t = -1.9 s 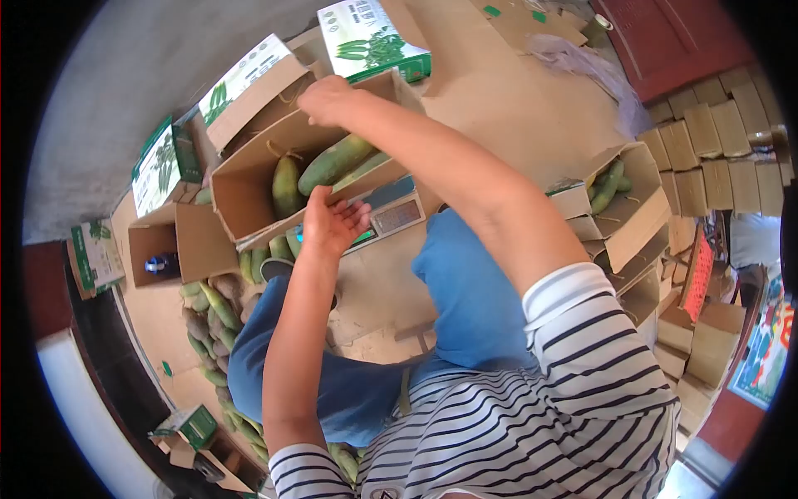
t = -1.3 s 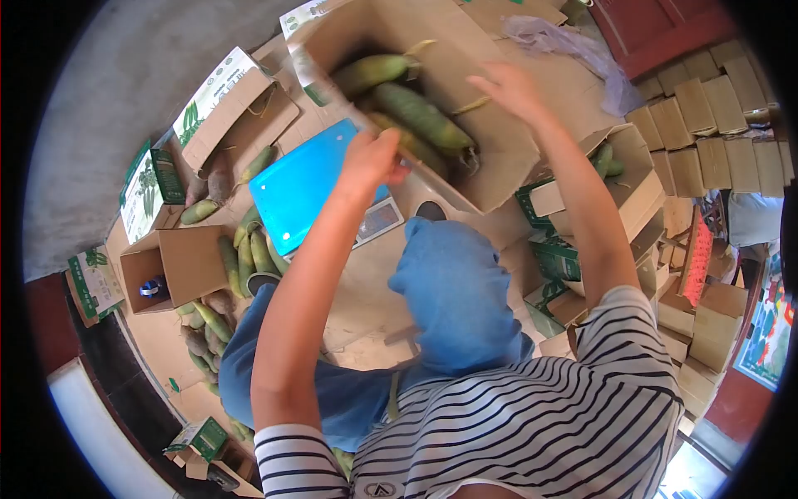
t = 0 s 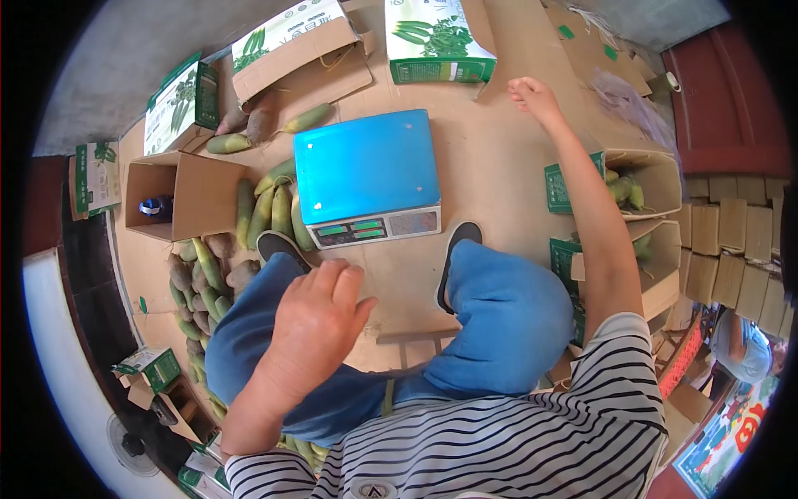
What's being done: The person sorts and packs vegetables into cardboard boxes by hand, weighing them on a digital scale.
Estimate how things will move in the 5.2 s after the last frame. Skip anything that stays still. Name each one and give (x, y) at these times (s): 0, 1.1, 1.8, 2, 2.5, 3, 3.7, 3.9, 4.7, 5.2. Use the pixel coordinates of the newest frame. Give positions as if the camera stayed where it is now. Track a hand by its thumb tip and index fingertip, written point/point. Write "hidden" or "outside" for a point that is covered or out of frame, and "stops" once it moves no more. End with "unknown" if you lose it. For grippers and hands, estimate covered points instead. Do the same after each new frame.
cardboard produce box: (436, 40) (419, 39) (400, 42) (322, 137) (343, 146) (339, 170) (347, 133) stops
green radish: hidden hidden hidden hidden hidden (281, 462) (281, 462) (283, 462) (270, 372) (292, 353)
green radish: hidden hidden hidden hidden hidden hidden hidden hidden (276, 465) (282, 447)
left hand: (364, 306)/(359, 274) (338, 260)/(333, 221) (334, 306)/(326, 271) (337, 321)/(329, 298) (342, 336)/(339, 326) (346, 336)/(343, 303) (252, 389)/(241, 386) (289, 426)/(283, 423) (272, 385)/(259, 380) (308, 448)/(298, 448)
right hand: (512, 80)/(507, 84) (474, 49)/(478, 60) (475, 78)/(483, 70) (462, 174)/(458, 161) (389, 190)/(377, 161) (327, 234)/(319, 204) (230, 418)/(220, 412) (226, 414)/(218, 406) (217, 410)/(211, 401) (217, 407)/(210, 399)

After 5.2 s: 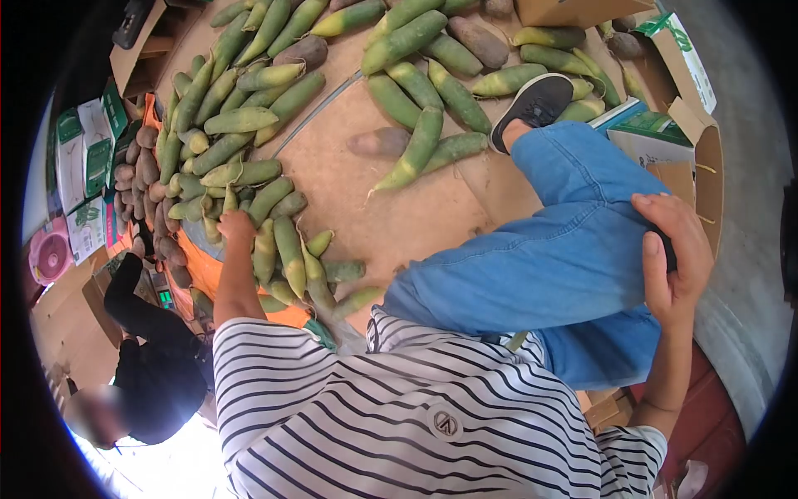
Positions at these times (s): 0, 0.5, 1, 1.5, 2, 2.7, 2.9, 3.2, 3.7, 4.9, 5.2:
green radish: (415, 150) (415, 150) (415, 150) (415, 150) (415, 150) (415, 150) (415, 150) (415, 150) hidden (436, 137) (616, 128)
green radish: (244, 207) (339, 180) (751, 263) (712, 249) hidden hidden hidden hidden hidden hidden hidden
green radish: (407, 40) (407, 40) (407, 40) (407, 40) (407, 40) (414, 42) (429, 70) (553, 87) (686, 209) hidden hidden
left hand: (252, 229)/(238, 216) (327, 199)/(310, 202) (621, 188)/(614, 140) (699, 232)/(708, 221) (464, 60)/(464, 38) (419, 80)/(393, 61) (444, 89)/(440, 95) (563, 142)/(554, 118) (701, 184)/(712, 163) (443, 162)/(426, 143) (596, 162)/(602, 113)
right hand: (649, 236)/(646, 207) (667, 252)/(677, 230) (694, 243)/(704, 232) (675, 252)/(678, 239) (675, 249)/(677, 236) (675, 247)/(677, 234) (675, 250)/(677, 240) (674, 249)/(677, 238) (672, 252)/(675, 242) (676, 243)/(677, 230) (675, 247)/(677, 235)

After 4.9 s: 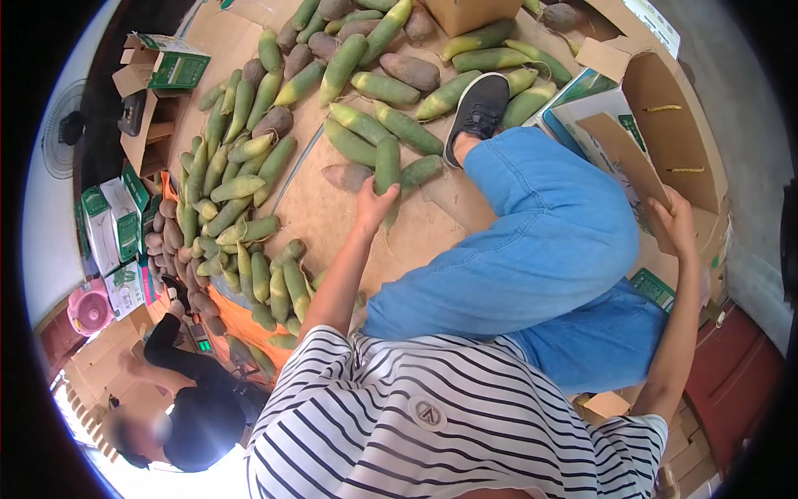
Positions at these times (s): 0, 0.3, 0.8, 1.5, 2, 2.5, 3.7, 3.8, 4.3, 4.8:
green radish: (388, 168) (497, 102) (657, 175) hidden hidden hidden hidden hidden hidden hidden
purple radish: (347, 176) (347, 176) (347, 176) (347, 175) (412, 142) (665, 153) hidden hidden hidden hidden
green radish: (350, 142) (350, 142) (350, 142) (350, 142) (350, 142) (350, 142) (364, 153) (383, 132) (657, 146) hidden
left hand: (396, 190)/(380, 176) (485, 145)/(471, 96) (647, 156)/(648, 115) (360, 164)/(356, 176) (417, 153)/(403, 141) (618, 114)/(598, 81) (374, 157)/(380, 162) (396, 153)/(395, 150) (582, 130)/(575, 89) (402, 205)/(386, 191)

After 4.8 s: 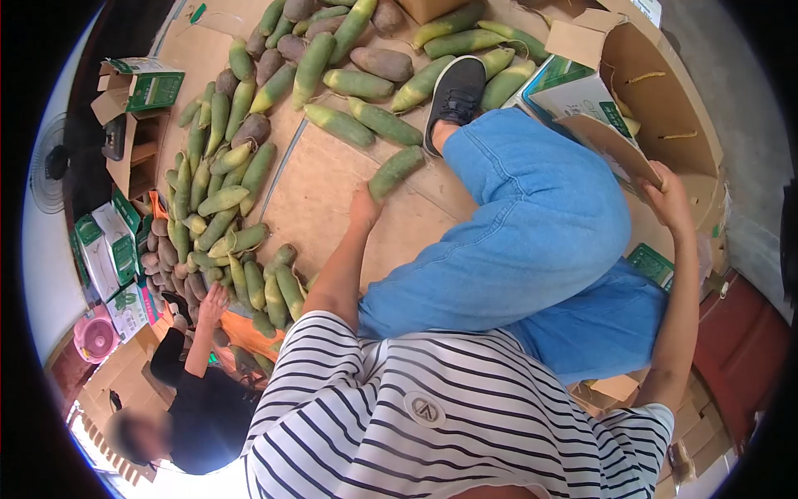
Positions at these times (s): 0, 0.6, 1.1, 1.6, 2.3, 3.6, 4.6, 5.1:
green radish: (395, 172) (399, 157) (664, 103) (633, 108) stops
green radish: (339, 125) (339, 125) (339, 125) (339, 125) (337, 121) (640, 135) stops
left hand: (386, 200)/(369, 188) (406, 186)/(398, 188) (653, 114)/(662, 73) (400, 178)/(390, 173) (361, 124)/(359, 135) (581, 81)/(568, 48) (329, 76)/(306, 54) (337, 82)/(315, 68)

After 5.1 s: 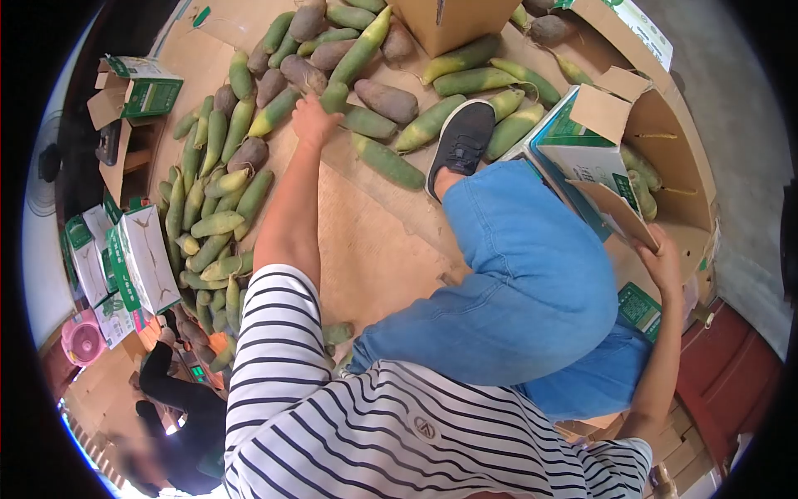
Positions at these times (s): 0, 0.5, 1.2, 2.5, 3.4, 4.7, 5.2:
green radish: (333, 97) (373, 191) (642, 139) (637, 172) (637, 172) hidden hidden
green radish: (388, 162) (388, 162) (388, 162) (388, 162) (387, 163) (650, 149) (650, 149)
left hand: (342, 116)/(319, 98) (369, 207)/(368, 181) (666, 188)/(655, 129) unknown
right hand: (638, 244)/(639, 232) (640, 245)/(644, 233) (638, 248)/(643, 238) (649, 258)/(655, 246) (647, 257)/(648, 244) stops

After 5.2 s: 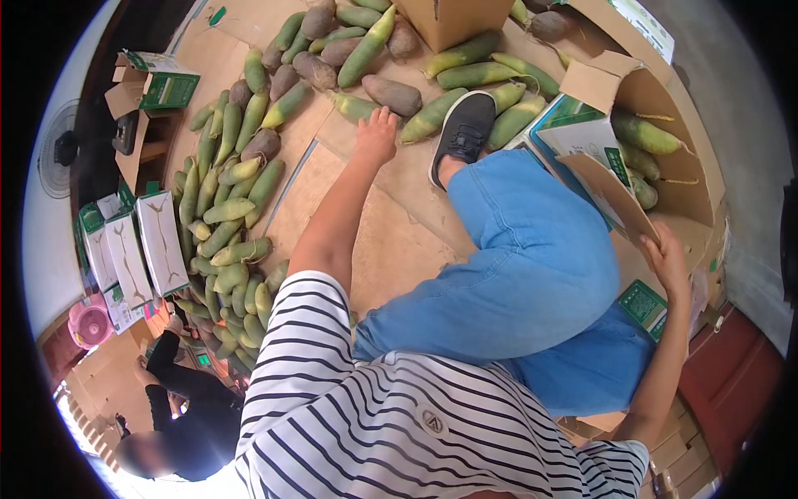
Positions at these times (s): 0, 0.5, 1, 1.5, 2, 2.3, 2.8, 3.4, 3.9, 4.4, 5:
green radish: (359, 110) (333, 160) (378, 142) (643, 141) (636, 155) (636, 155) (636, 155) (636, 155) (623, 141) (686, 156) (645, 177)
left hand: (386, 138)/(389, 117) (357, 160)/(349, 170) (389, 152)/(396, 153) (655, 196)/(675, 136) (612, 310)/(633, 283) (602, 323)/(623, 291) (621, 311)/(648, 283) (604, 315)/(616, 294) (607, 320)/(634, 306) (616, 331)/(631, 310) (589, 319)/(618, 310)
right hand: (645, 240)/(646, 227) (645, 238)/(645, 227) (646, 241)/(648, 228) (650, 252)/(658, 234) (664, 249)/(671, 236) (664, 263)/(672, 250) (656, 254)/(662, 237) (669, 223)/(669, 222) (627, 160)/(630, 115) (709, 163)/(721, 162) (693, 254)/(697, 242)

